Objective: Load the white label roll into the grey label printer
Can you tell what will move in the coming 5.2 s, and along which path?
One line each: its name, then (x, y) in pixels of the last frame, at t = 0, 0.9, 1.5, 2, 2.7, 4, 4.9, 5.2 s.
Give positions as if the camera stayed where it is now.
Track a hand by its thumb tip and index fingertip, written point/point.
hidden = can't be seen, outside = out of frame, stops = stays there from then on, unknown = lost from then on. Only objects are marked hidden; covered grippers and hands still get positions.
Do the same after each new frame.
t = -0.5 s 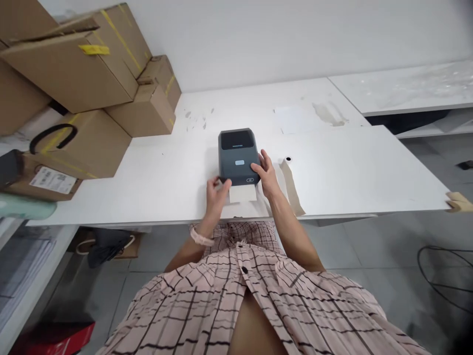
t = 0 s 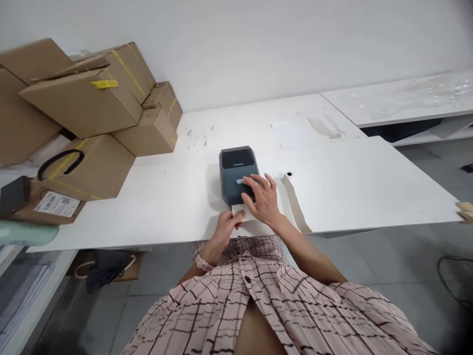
grey label printer: (239, 176) (240, 174) (240, 176) (240, 175) (238, 162) (236, 157) stops
large white label roll: (238, 171) (238, 171) (238, 171) (238, 171) (238, 171) (278, 145) (269, 159) (269, 159)
small white label roll: (287, 177) (287, 177) (287, 177) (287, 177) (287, 177) (287, 177) (289, 172) (237, 170)
left hand: (247, 210)/(241, 220) (222, 190)/(220, 178) (219, 192)/(219, 180) (217, 192)/(219, 179) (225, 170)/(222, 158) (224, 178)/(226, 176) stops
right hand: (245, 193)/(239, 176) (271, 185)/(263, 174) (268, 189)/(263, 178) (264, 191)/(261, 177) (251, 131)/(256, 109) (274, 154)/(276, 119) (285, 178)/(281, 173) (241, 173)/(234, 167)

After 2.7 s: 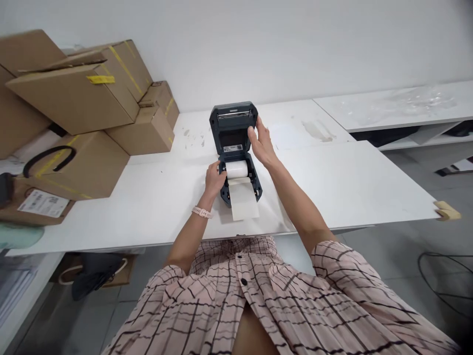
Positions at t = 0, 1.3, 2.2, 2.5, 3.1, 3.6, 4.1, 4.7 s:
large white label roll: (236, 170) (276, 144) (268, 158) stops
small white label roll: (284, 176) (284, 176) (286, 171) (236, 169) (234, 174) stops
left hand: (223, 169)/(220, 157) (222, 177)/(224, 175) (222, 176)/(224, 173) stops
right hand: (251, 130)/(255, 108) (273, 152)/(274, 119) (283, 176)/(279, 171) (239, 171)/(233, 165) (239, 184)/(232, 182) (239, 194)/(234, 188) (237, 194)/(232, 193) (241, 198)/(236, 196)

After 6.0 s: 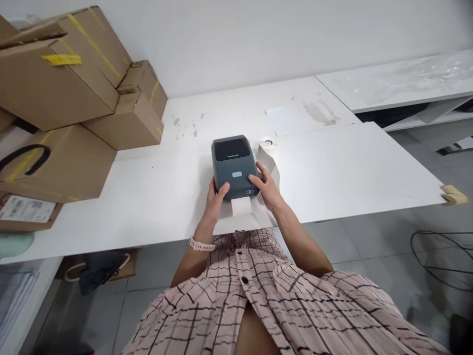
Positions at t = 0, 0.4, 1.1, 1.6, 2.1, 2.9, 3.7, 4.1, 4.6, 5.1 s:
grey label printer: (234, 169) (235, 168) (234, 168) (236, 166) (230, 149) stops
large white label roll: (267, 148) (267, 148) (267, 148) (267, 148) (267, 148) (267, 148) (267, 148) (267, 148) (268, 149) (247, 142)
small white label roll: (233, 168) (233, 168) (233, 168) (233, 168) (233, 168) (234, 170) (311, 185) (291, 158) (287, 159) (287, 159)
left hand: (229, 182)/(222, 170) (228, 187)/(218, 177) (231, 204)/(232, 217) (213, 182)/(211, 169) (227, 168)/(216, 153) (220, 171)/(214, 155) (220, 170)/(213, 156) (220, 170)/(211, 156) stops
right hand: (248, 175)/(256, 161) (249, 176)/(257, 161) (239, 185)/(236, 167) (258, 181)/(261, 159) (240, 113)/(253, 79) (236, 167)/(232, 168) (310, 193)/(295, 185) (287, 167)/(288, 158) (271, 156)/(266, 136) (250, 151)/(243, 131)

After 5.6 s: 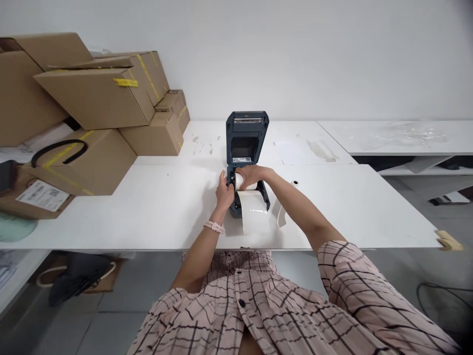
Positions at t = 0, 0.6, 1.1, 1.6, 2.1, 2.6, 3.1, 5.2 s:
grey label printer: (246, 168) (246, 168) (246, 168) (246, 168) (248, 170) (247, 184) (248, 185) (256, 179)
left hand: (232, 186)/(223, 170) (231, 184)/(228, 172) (235, 185)/(230, 179) (244, 198)/(231, 187) (244, 210)/(232, 194) (238, 188)/(217, 182) (240, 192)/(232, 186) unknown
right hand: (241, 191)/(236, 176) (241, 214)/(236, 198) (238, 216)/(236, 198) (251, 199)/(245, 183) (278, 120)/(261, 115) (262, 189)/(268, 177) (262, 192)/(264, 180) (275, 186)/(273, 167)

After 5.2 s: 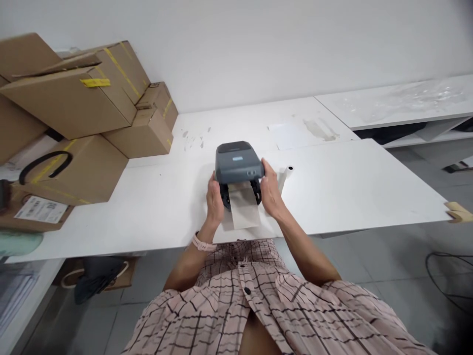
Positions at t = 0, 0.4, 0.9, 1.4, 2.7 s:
grey label printer: (239, 173) (233, 160) stops
large white label roll: (235, 173) (235, 173) (236, 172) (252, 156) (265, 161)
small white label roll: (289, 171) (289, 171) (289, 171) (289, 171) (267, 159)
right hand: (261, 178)/(260, 156) (243, 113)/(248, 93) (234, 181)/(221, 161) (256, 170)/(241, 135) (266, 172)/(256, 159)

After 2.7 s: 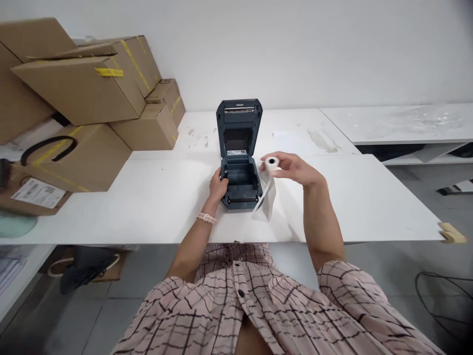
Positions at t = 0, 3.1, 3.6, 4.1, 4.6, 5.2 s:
grey label printer: (239, 161) (242, 178) (242, 178) (242, 179) (242, 179) (240, 164)
small white label roll: (271, 164) hidden hidden hidden hidden (239, 181)
right hand: (269, 176)/(260, 163) (253, 190)/(260, 177) (254, 190)/(261, 178) (253, 190)/(263, 173) (242, 198)/(244, 182) (255, 136)/(273, 106)

